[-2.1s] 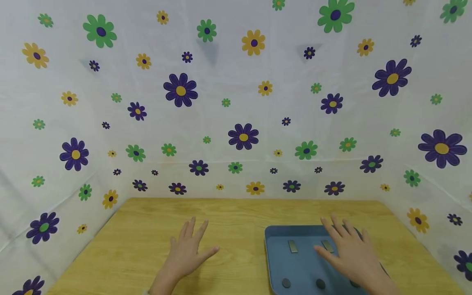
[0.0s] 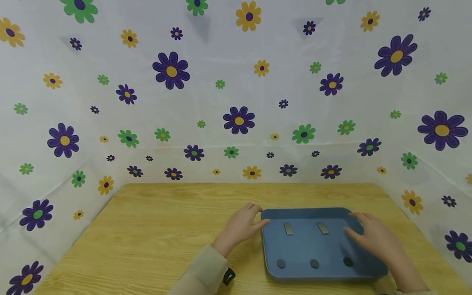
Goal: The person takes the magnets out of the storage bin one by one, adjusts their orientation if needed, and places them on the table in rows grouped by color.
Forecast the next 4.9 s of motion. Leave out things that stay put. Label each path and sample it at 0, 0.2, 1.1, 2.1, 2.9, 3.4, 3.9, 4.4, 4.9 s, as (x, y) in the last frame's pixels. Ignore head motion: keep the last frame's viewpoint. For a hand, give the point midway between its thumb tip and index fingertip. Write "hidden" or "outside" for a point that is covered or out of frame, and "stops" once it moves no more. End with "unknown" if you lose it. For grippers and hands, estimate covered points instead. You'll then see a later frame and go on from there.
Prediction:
silver rectangular magnet: (288, 229) (288, 229) (288, 229) (289, 227) (291, 229) (293, 228) (290, 224) (256, 216) (215, 220)
left hand: (267, 214) (273, 212) (288, 222) (288, 229) (290, 229) (293, 227) (292, 223) (258, 214) (218, 218)
right hand: (343, 221) (346, 224) (355, 237) stops

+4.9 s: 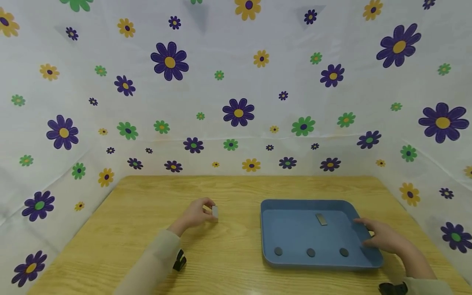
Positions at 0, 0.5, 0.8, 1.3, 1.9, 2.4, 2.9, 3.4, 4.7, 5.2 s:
silver rectangular magnet: (215, 212) (198, 212) stops
left hand: (218, 210) (202, 212) (200, 213) (201, 214) (201, 216) (202, 211) (224, 203) (257, 199) (310, 190) (320, 193)

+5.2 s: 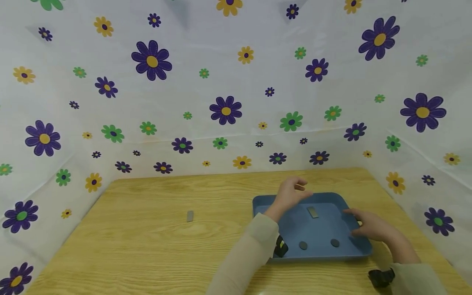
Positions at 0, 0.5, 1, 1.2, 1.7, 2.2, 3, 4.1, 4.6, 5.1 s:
silver rectangular magnet: (313, 212) (313, 212) (313, 212) (313, 212) (313, 212) (314, 215) (314, 217) (305, 199) (276, 199) (248, 201)
left hand: (309, 187) (312, 194) (315, 202) (314, 206) (314, 214) (314, 214) (316, 215) (307, 198) (278, 197) (251, 200)

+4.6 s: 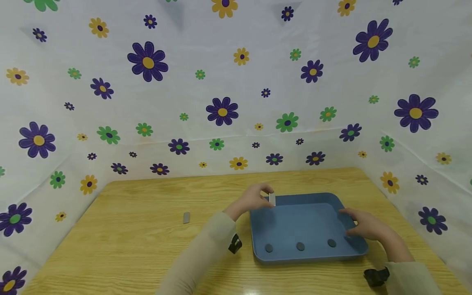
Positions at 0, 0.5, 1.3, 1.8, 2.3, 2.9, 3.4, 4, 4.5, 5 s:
silver rectangular magnet: (272, 199) (245, 202) (229, 211) stops
left hand: (274, 197) (247, 201) (232, 209) (231, 211) (230, 212) (230, 205) (253, 212) (271, 228) (270, 242) (268, 247)

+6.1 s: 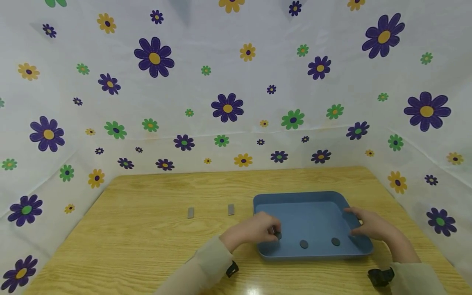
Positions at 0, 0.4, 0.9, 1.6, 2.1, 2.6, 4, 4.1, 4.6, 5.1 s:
black round magnet: (278, 235) (258, 226) (219, 226) (188, 234) (187, 238) (186, 239) stops
left hand: (278, 234) (259, 226) (222, 227) (193, 232) (192, 236) (191, 238) (213, 224) (220, 222) (258, 216) (287, 216)

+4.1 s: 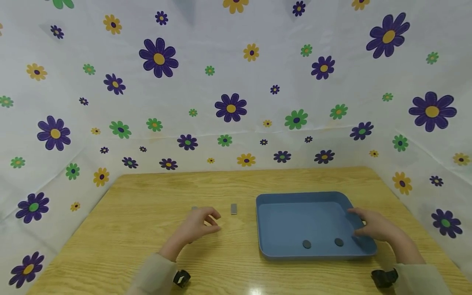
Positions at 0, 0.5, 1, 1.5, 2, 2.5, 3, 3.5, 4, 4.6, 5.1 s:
black round magnet: (307, 244) (307, 244) (307, 244) (307, 244) (307, 244) (307, 244) (307, 244) (306, 246) (305, 246) (307, 240) (291, 219)
left hand: (223, 221) (261, 215) (290, 216) (308, 221) (309, 230) (309, 237) (311, 244) (309, 247) (307, 245) (308, 238) (292, 219)

